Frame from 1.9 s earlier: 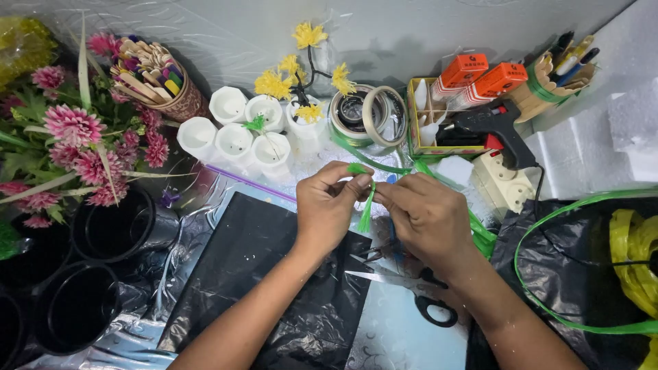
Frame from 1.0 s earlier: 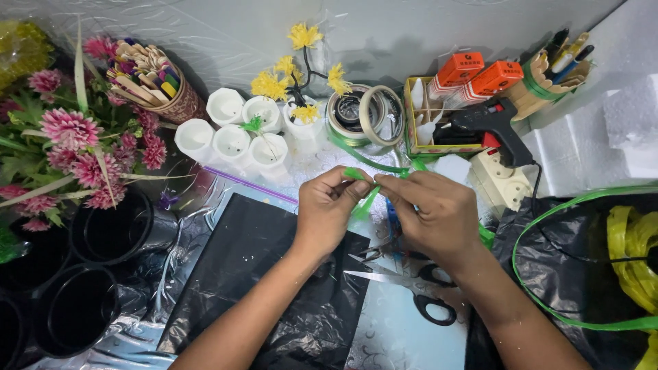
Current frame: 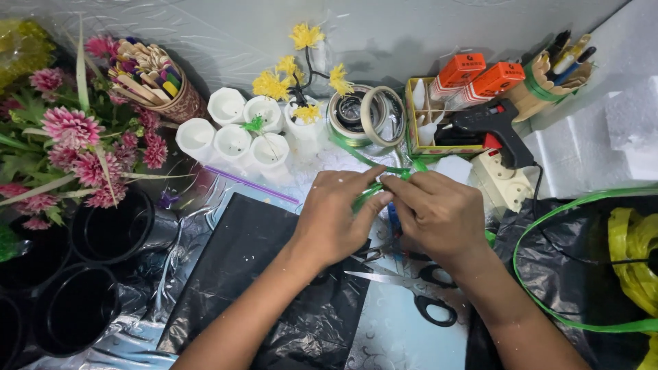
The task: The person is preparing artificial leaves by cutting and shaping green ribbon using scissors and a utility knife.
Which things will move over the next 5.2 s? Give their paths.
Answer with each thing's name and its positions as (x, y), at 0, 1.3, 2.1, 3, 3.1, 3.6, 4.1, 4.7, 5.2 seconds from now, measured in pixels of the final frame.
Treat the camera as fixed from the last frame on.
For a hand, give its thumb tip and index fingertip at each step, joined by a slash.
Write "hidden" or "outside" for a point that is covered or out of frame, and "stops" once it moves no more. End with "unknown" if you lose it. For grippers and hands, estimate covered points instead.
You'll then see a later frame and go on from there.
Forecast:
green ribbon tuft on thin wire: (368, 193) hidden hidden hidden (394, 215) (385, 212) (386, 211) (385, 210) (372, 193)
left hand: (386, 197)/(384, 169) (378, 217)/(393, 162) (374, 204)/(379, 210) (379, 223)/(385, 240) (380, 219)/(384, 239) (376, 216)/(371, 242) (378, 212)/(370, 237) (377, 205)/(378, 232) (369, 196)/(368, 220)
right hand: (388, 183)/(385, 184) (382, 190)/(384, 194) (400, 199)/(387, 202) (402, 214)/(393, 219) (400, 216)/(393, 219) (392, 217)/(385, 215) (396, 213)/(389, 214) (392, 211)/(385, 210) (414, 212)/(429, 165)

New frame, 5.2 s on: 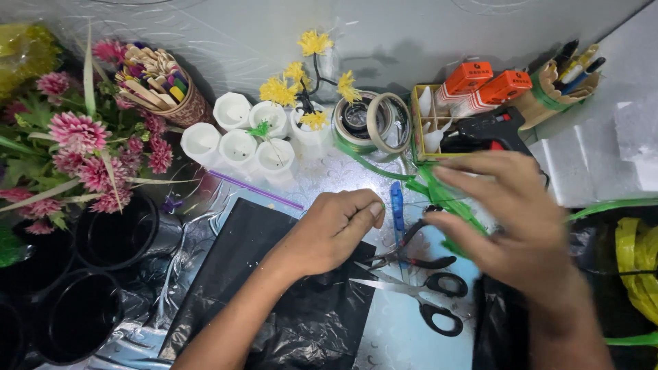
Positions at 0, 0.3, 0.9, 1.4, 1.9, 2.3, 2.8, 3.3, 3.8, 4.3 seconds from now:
green ribbon tuft on thin wire: (379, 202) (371, 191) (363, 189) (364, 188) (365, 193) (371, 198) (375, 198) stops
small pliers with dark handles: (396, 256) (396, 256) (394, 247) (416, 206) (405, 202) (397, 198) stops
left hand: (377, 205)/(375, 229) (363, 193)/(367, 218) (355, 187)/(356, 216) (357, 187)/(366, 215) (358, 192)/(364, 219) (364, 196)/(370, 225) (369, 195)/(374, 226) stops
right hand: (423, 222)/(439, 175) (450, 266)/(451, 260) (409, 260)/(392, 229) (439, 222)/(401, 203) (406, 210)/(396, 183) (413, 203)/(394, 167) (411, 201)/(394, 163) (406, 200)/(391, 166) stops

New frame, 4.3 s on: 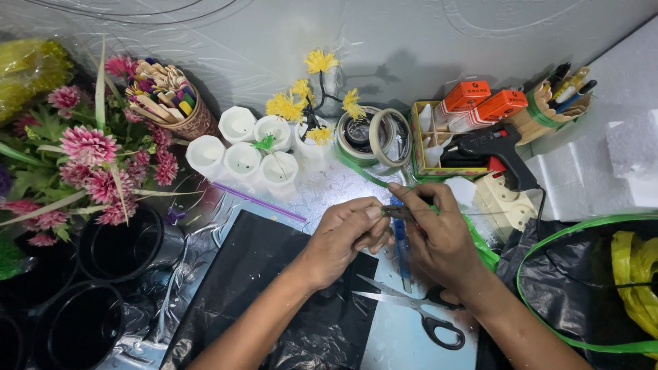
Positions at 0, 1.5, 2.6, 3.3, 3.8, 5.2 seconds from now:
green ribbon tuft on thin wire: (382, 212) (386, 209) (355, 220) (378, 204) (360, 226) (380, 199)
left hand: (379, 209)/(383, 238) (383, 205)/(386, 237) (379, 203)/(387, 199) (377, 207)/(384, 209) (378, 205)/(387, 206) (377, 200)/(388, 201)

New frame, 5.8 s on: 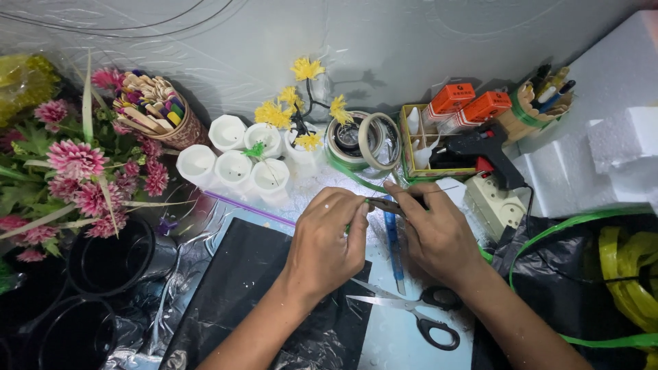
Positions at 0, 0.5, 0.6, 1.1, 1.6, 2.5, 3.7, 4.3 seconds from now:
green ribbon tuft on thin wire: (349, 226) (349, 226) (349, 227) (350, 227) (352, 197) (386, 221) (395, 225) hidden
small pliers with dark handles: (391, 207) (390, 206) (390, 206) (393, 208) (392, 207) (416, 248) stops
left hand: (361, 203)/(373, 204) (360, 203)/(372, 202) (360, 203)/(372, 202) (362, 204)/(374, 203) (348, 194)/(365, 203) (388, 223)/(401, 232) (390, 227)/(395, 223) (374, 224)/(398, 228)
right hand: (403, 208)/(387, 186) (408, 209)/(391, 197) (410, 208)/(392, 199) (414, 206)/(394, 198) (394, 216)/(400, 197) (407, 209)/(400, 211) (399, 213)/(399, 228) (401, 212)/(393, 208)

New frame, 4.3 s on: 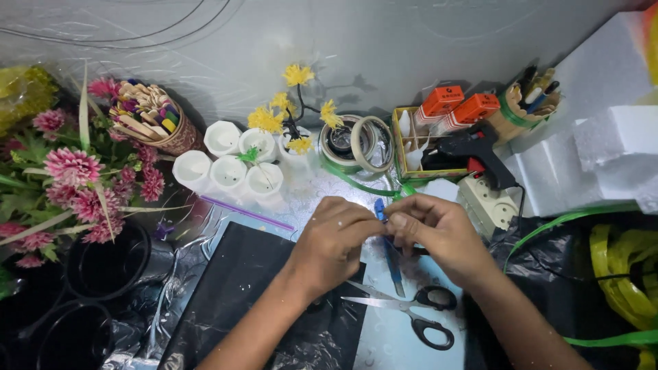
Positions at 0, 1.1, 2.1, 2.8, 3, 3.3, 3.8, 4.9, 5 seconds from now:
green ribbon tuft on thin wire: hidden (351, 222) (364, 226) (374, 220) (374, 221) (352, 230) hidden (344, 233) (345, 234)
left hand: (366, 226)/(389, 229) (366, 221)/(371, 214) (355, 223)/(370, 220) (370, 219)/(373, 218) (369, 220)/(375, 220) (367, 223)/(377, 222) (374, 227)/(380, 225) (371, 235)/(373, 229) (369, 234)/(371, 233)
right hand: (392, 213)/(385, 210) (379, 232)/(380, 207) (377, 232)/(371, 221) (384, 227)/(379, 214) (382, 228)/(377, 215) (381, 230)/(375, 221) (393, 219)/(382, 228) (389, 222)/(379, 228) (387, 225)/(381, 227)

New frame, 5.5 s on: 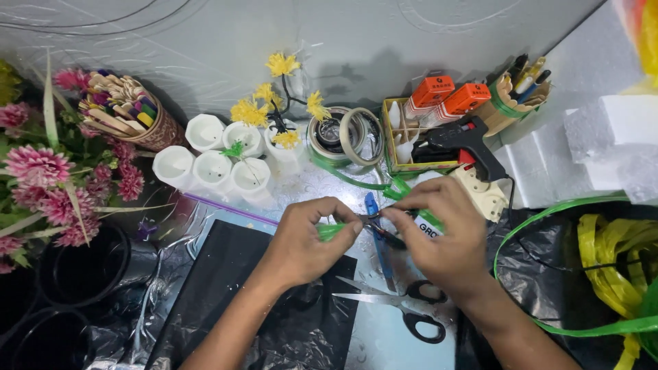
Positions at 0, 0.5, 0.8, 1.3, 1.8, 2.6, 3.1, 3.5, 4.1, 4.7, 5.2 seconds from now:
green ribbon tuft on thin wire: (332, 230) (344, 229) (359, 220) (375, 215) (370, 221) (366, 220) (370, 221) (368, 220) (368, 220) (362, 218) (337, 217)
left hand: (357, 224)/(358, 221) (362, 224)/(366, 227) (363, 240)/(371, 195) (368, 218)/(380, 216) (356, 223)/(370, 224) (348, 212)/(364, 220) (358, 218)/(372, 226) (358, 216)/(370, 223) (354, 218)/(367, 225) (349, 208)/(360, 219) (354, 223)/(369, 226)
right hand: (386, 210)/(393, 205) (376, 235)/(373, 220) (380, 225)/(376, 212) (380, 222)/(374, 216) (374, 230)/(374, 220) (382, 216)/(372, 210) (373, 232)/(371, 230) (371, 215)/(368, 220) (371, 239)/(370, 228) (367, 225)/(362, 221) (375, 238)/(371, 247)

